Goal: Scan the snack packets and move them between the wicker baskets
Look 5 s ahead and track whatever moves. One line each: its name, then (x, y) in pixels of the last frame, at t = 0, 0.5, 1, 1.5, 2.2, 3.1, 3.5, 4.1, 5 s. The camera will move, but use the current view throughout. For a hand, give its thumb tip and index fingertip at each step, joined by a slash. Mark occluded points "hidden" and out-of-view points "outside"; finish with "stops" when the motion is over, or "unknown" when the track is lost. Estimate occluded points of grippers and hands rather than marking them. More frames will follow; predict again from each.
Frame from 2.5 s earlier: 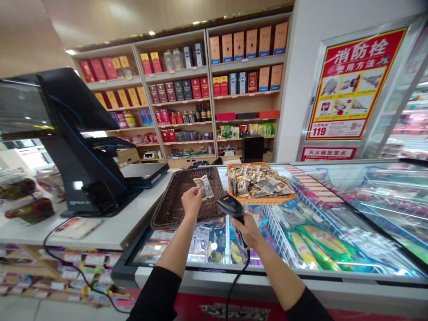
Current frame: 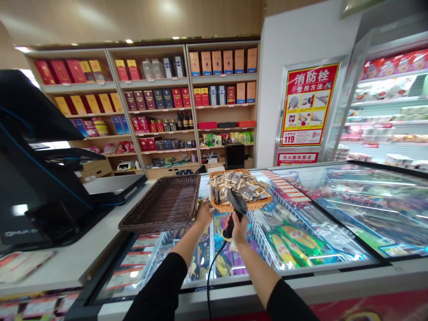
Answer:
black handheld barcode scanner: (236, 207) (237, 207) (221, 215) (218, 217) (240, 206) (243, 203) (243, 203) (250, 204) (229, 208)
small clear snack packet: (201, 206) (209, 220) (194, 194) (194, 194) (200, 186) hidden hidden hidden hidden
small clear snack packet: hidden hidden hidden hidden hidden (218, 177) (221, 178) (211, 185) (204, 188)
left hand: (213, 211)/(213, 205) (206, 228)/(210, 221) (193, 194)/(190, 196) (193, 196)/(190, 195) (201, 186)/(201, 184) (220, 178)/(217, 179) (225, 181)/(219, 183) (211, 185)/(212, 185) (202, 187)/(201, 189)
right hand: (234, 211)/(230, 220) (234, 212)/(231, 221) (218, 220)/(216, 222) (214, 222)/(217, 232) (238, 208)/(236, 211) (241, 205)/(239, 209) (240, 205)/(238, 212) (248, 204)/(245, 206) (228, 212)/(225, 214)

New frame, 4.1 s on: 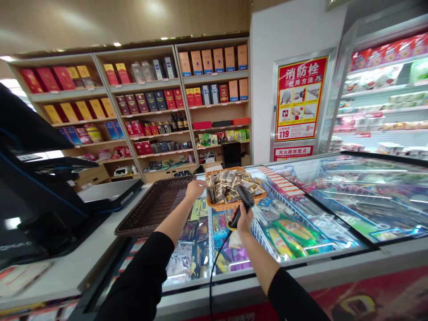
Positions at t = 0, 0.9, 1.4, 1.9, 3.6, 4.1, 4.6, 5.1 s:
black handheld barcode scanner: (244, 202) (223, 207) (213, 216) (213, 215) (224, 208) (219, 213) (222, 211) (232, 207)
small clear snack packet: (206, 185) (199, 189) (195, 193) hidden hidden hidden hidden hidden
small clear snack packet: hidden hidden hidden hidden hidden (197, 192) (198, 191) (176, 212)
left hand: (205, 185)/(207, 185) (197, 188)/(196, 189) (193, 194)/(193, 195) unknown
right hand: (241, 201)/(239, 204) (222, 210)/(219, 213) (209, 220)/(211, 226) (210, 220)/(212, 226) (221, 213)/(221, 222) (216, 217)/(218, 223) (219, 215)/(220, 219) (229, 208)/(228, 214)

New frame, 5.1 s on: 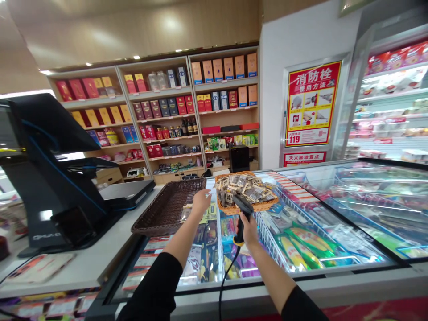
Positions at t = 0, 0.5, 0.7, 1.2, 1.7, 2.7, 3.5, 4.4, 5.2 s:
black handheld barcode scanner: (243, 210) (243, 207) (237, 209) (228, 216) (229, 216) (251, 206) (228, 215) (244, 209) (229, 215)
small clear snack packet: hidden (219, 193) (212, 189) (207, 195) (205, 194) (192, 208) hidden hidden hidden
small clear snack packet: hidden hidden hidden hidden hidden (223, 185) hidden (186, 209) hidden
left hand: (208, 195)/(209, 191) (217, 192)/(217, 193) (211, 191)/(209, 192) (205, 197)/(204, 197) (201, 195)/(201, 195) (223, 190)/(224, 192) unknown
right hand: (240, 211)/(239, 217) (240, 209)/(238, 216) (234, 212)/(234, 220) (225, 221)/(227, 227) (226, 220)/(228, 227) (247, 207)/(246, 214) (224, 221)/(226, 228) (241, 211)/(240, 217) (227, 219)/(227, 223)

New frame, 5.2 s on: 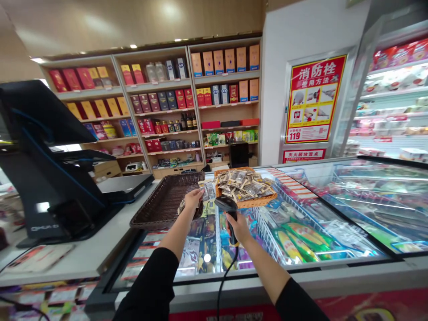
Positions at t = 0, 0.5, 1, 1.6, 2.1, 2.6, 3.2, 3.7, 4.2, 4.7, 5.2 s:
black handheld barcode scanner: (228, 210) (227, 210) (231, 211) (260, 197) (256, 196) (223, 207) (225, 208) (231, 208) (237, 207) (256, 198) (256, 197)
small clear snack packet: (207, 190) (205, 190) (199, 190) (191, 198) hidden hidden hidden hidden hidden hidden hidden
small clear snack packet: hidden hidden hidden (229, 176) (226, 172) (204, 187) (207, 188) (202, 186) (184, 205) (174, 211) (174, 211)
left hand: (206, 190)/(205, 190) (205, 190)/(205, 189) (194, 190)/(194, 187) (228, 176)/(227, 175) (225, 172)/(224, 173) (205, 191)/(201, 193) (205, 192)/(202, 193) (199, 190)/(198, 189) (182, 204)/(181, 201) (231, 189)/(235, 181) (243, 182)/(237, 182)
right hand: (226, 213)/(225, 217) (225, 215)/(226, 223) (228, 213)/(228, 217) (259, 199)/(256, 200) (254, 198)/(250, 199) (220, 211)/(221, 216) (223, 212)/(225, 219) (228, 210)/(229, 214) (236, 207)/(236, 212) (254, 200)/(251, 201) (255, 198)/(252, 201)

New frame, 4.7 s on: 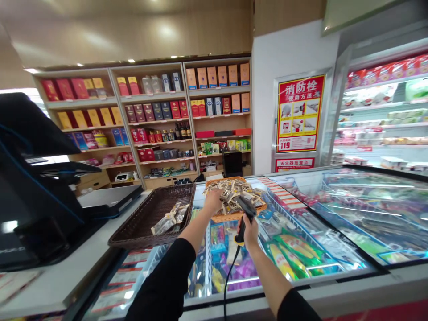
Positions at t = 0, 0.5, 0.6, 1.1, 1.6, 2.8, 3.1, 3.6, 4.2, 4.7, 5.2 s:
black handheld barcode scanner: (245, 210) (246, 210) (246, 210) (234, 218) (207, 228) (242, 214) (260, 212) (259, 209) (215, 222) (217, 224) (220, 224)
small clear snack packet: hidden (229, 197) (228, 199) (188, 211) (186, 204) (182, 204) (176, 213) (176, 213) hidden hidden hidden
small clear snack packet: hidden hidden hidden hidden hidden hidden (234, 191) (216, 194) (192, 198) (197, 201) (196, 202)
left hand: (221, 202)/(225, 193) (233, 194)/(228, 194) (230, 198)/(225, 194) (194, 202)/(192, 202) (188, 200)/(188, 198) (183, 209)/(187, 200) (235, 197)/(233, 197) unknown
right hand: (244, 213)/(242, 214) (245, 211)/(242, 213) (244, 212)/(242, 214) (231, 219)/(231, 226) (205, 233)/(206, 236) (240, 216)/(240, 219) (258, 212)/(256, 214) (257, 211)/(255, 215) (214, 226)/(215, 230) (215, 229)/(216, 235) (219, 228)/(219, 232)

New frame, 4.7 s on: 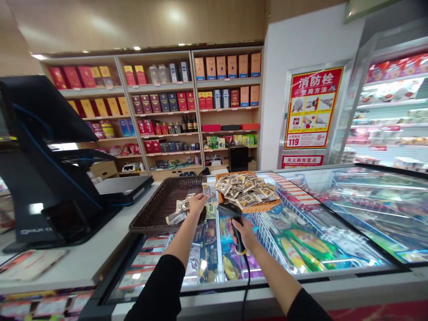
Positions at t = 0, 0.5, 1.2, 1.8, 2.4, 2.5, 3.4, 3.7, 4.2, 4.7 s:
black handheld barcode scanner: (233, 215) (235, 215) (247, 212) (254, 202) (247, 210) (238, 214) (236, 215) (231, 217) (237, 215) (270, 207)
small clear snack packet: (209, 192) (208, 193) (196, 201) hidden hidden hidden hidden hidden hidden hidden
small clear snack packet: hidden hidden hidden (222, 180) (207, 195) (206, 194) (203, 189) (208, 192) (203, 189) (192, 205)
left hand: (209, 195)/(209, 196) (205, 193)/(205, 192) (196, 199)/(197, 196) (223, 188)/(223, 184) (205, 195)/(204, 194) unknown
right hand: (231, 219)/(231, 225) (235, 218)/(234, 223) (246, 212)/(245, 218) (252, 203)/(248, 206) (245, 212)/(244, 217) (238, 216)/(237, 221) (233, 221)/(232, 223) (229, 222)/(230, 228) (235, 219)/(234, 223) (268, 206)/(266, 210)

